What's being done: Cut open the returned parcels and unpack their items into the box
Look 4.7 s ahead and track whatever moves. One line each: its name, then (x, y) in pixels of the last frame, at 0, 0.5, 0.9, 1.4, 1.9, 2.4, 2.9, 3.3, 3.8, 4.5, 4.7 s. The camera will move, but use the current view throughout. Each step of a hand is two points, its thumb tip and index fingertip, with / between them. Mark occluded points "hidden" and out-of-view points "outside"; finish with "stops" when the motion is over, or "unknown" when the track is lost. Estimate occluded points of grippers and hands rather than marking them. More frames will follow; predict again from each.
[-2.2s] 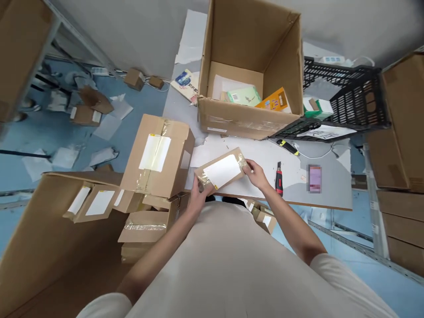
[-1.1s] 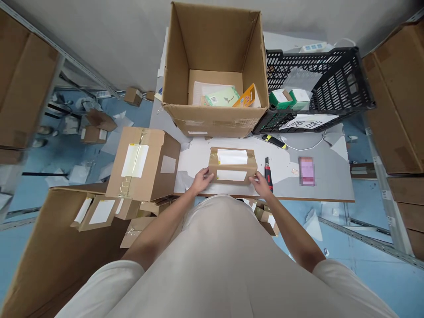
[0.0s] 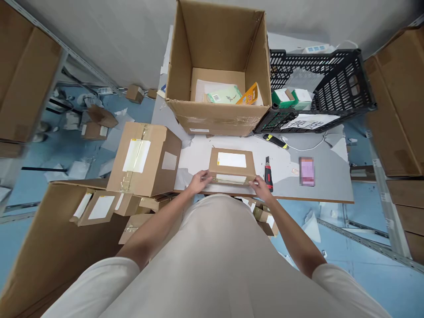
red and black utility knife: (268, 173) (268, 173) (268, 173) (268, 173) (268, 173) (268, 173) (268, 173) (267, 168) (267, 170) (230, 164) (229, 162)
left hand: (212, 177)/(212, 173) (211, 164)/(207, 173) (205, 173)/(208, 168) (211, 176)/(211, 173) (210, 167)/(211, 172) (213, 183)/(212, 175) (211, 166)/(209, 172) (216, 172)/(210, 167) (216, 173)/(205, 162) (219, 177)/(223, 172) (219, 176)/(223, 171)
right hand: (249, 181)/(247, 176) (250, 167)/(249, 175) (254, 174)/(250, 171) (247, 180)/(246, 175) (250, 169)/(247, 174) (245, 185)/(246, 172) (250, 168)/(250, 176) (260, 171)/(260, 171) (265, 177)/(268, 173) (239, 168)/(223, 165) (237, 166)/(221, 164)

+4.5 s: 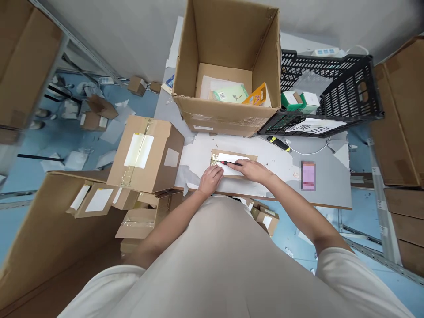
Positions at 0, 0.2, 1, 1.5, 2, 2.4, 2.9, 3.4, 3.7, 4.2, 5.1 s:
red and black utility knife: (233, 164) (232, 162) (230, 161) (230, 164) (232, 164) (232, 166) (272, 174) (274, 178) (271, 178) stops
left hand: (222, 177)/(226, 172) (222, 175)/(226, 171) (224, 176)/(226, 171) (223, 176)/(225, 171) (224, 176)/(225, 171) (224, 176)/(225, 171) (224, 176)/(226, 171) (228, 176)/(227, 168) (233, 175)/(229, 158) (234, 173)/(232, 152) (234, 176)/(232, 152)
right hand: (242, 170)/(227, 165) (241, 167)/(225, 164) (236, 167)/(222, 163) (238, 169)/(224, 164) (241, 169)/(227, 165) (239, 170)/(230, 166) (287, 179)/(266, 173) (278, 186)/(277, 176) (272, 186)/(271, 177) (272, 186)/(270, 175) (272, 183)/(272, 172)

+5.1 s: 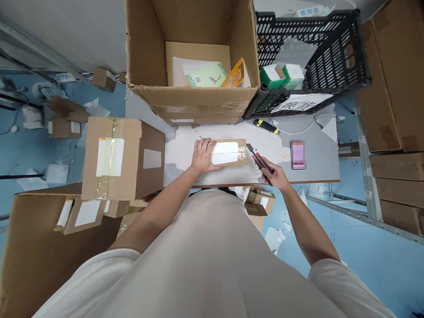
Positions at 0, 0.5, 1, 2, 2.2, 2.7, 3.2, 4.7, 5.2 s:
small cardboard parcel with white labels: (223, 153) (224, 152) (218, 150) (215, 157) (214, 158) (216, 157) (215, 158) stops
red and black utility knife: (260, 162) (261, 173) (238, 159) (248, 154) (247, 147) (249, 166) (249, 164) (265, 175) (247, 161)
left hand: (222, 168)/(217, 143) (222, 168)/(216, 142) (211, 168)/(206, 155) (199, 158)/(191, 157) (198, 165)/(189, 156) (212, 172)/(204, 146) (213, 173)/(206, 147) (211, 175)/(199, 143) (196, 168)/(197, 164)
right hand: (261, 169)/(261, 157) (263, 181)/(261, 170) (238, 163)/(240, 155) (245, 157)/(248, 156) (246, 151)/(249, 148) (249, 170)/(250, 158) (251, 172)/(249, 160) (260, 182)/(261, 174) (238, 170)/(245, 166)

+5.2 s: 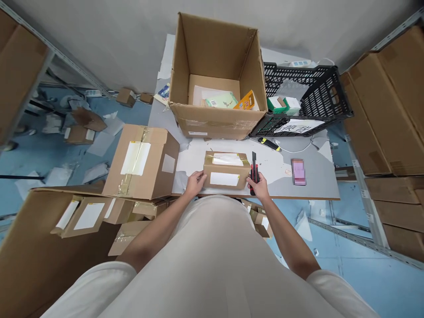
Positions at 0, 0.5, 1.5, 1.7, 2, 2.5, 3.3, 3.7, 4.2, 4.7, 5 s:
small cardboard parcel with white labels: (226, 170) (225, 171) (225, 162) stops
red and black utility knife: (254, 171) (254, 169) (249, 155) (237, 160) (222, 160) (215, 161) (249, 166) (267, 169) (256, 173) stops
left hand: (207, 175)/(207, 172) (201, 176)/(203, 173) (215, 172)/(214, 165) (216, 174)/(220, 170) (216, 173)/(220, 170) (216, 173)/(219, 170) (216, 173)/(218, 168) (219, 176)/(219, 167) (224, 178)/(218, 151) stops
right hand: (246, 179)/(251, 176) (248, 174)/(251, 172) (245, 164)/(248, 161) (239, 165)/(237, 159) (224, 164)/(219, 159) (226, 163)/(219, 161) unknown

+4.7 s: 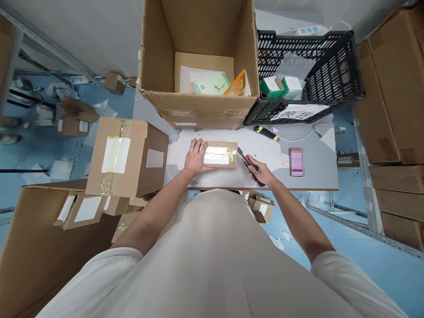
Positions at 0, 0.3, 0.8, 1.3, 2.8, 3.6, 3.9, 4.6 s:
red and black utility knife: (250, 165) (248, 163) (248, 176) (236, 170) (238, 154) (248, 171) (247, 177) (249, 168)
left hand: (216, 170)/(208, 144) (216, 169)/(208, 144) (216, 167)/(207, 143) (215, 170)/(202, 153) (201, 166)/(192, 158) (217, 174)/(208, 149) (217, 173)/(208, 149) (212, 176)/(211, 161)
right hand: (249, 168)/(248, 156) (248, 168)/(246, 156) (254, 180)/(252, 168) (238, 159)/(239, 159) (245, 146)/(246, 146) (247, 168)/(245, 159) (247, 178)/(242, 168) (248, 174)/(252, 165)

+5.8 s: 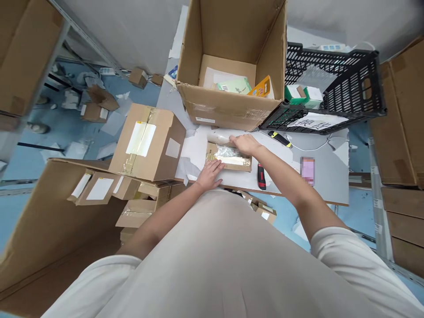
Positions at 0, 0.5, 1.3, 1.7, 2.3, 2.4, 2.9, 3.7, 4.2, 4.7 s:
clear bubble wrap: (226, 151) (226, 151) (226, 151) (226, 151) (226, 151) (223, 157) (226, 165) (221, 169) (222, 164) (223, 160)
pale green product pack: hidden hidden hidden hidden hidden hidden (220, 154) (233, 157) (220, 153) (223, 147)
left hand: (221, 181)/(225, 165) (217, 172)/(216, 150) (218, 164)/(220, 164) (212, 163)/(209, 161) (211, 158)/(212, 149) (212, 157)/(219, 144) (217, 169)/(217, 170) (226, 186)/(218, 173) (216, 182)/(218, 165) (213, 171)/(207, 151)
right hand: (234, 143)/(234, 142) (237, 156)/(235, 151) (240, 168)/(237, 170) (250, 167)/(251, 168) (246, 158)/(243, 146) (236, 159)/(233, 155) (231, 151)/(228, 150) (217, 163)/(210, 156) (223, 161)/(215, 150) (227, 159)/(221, 147)

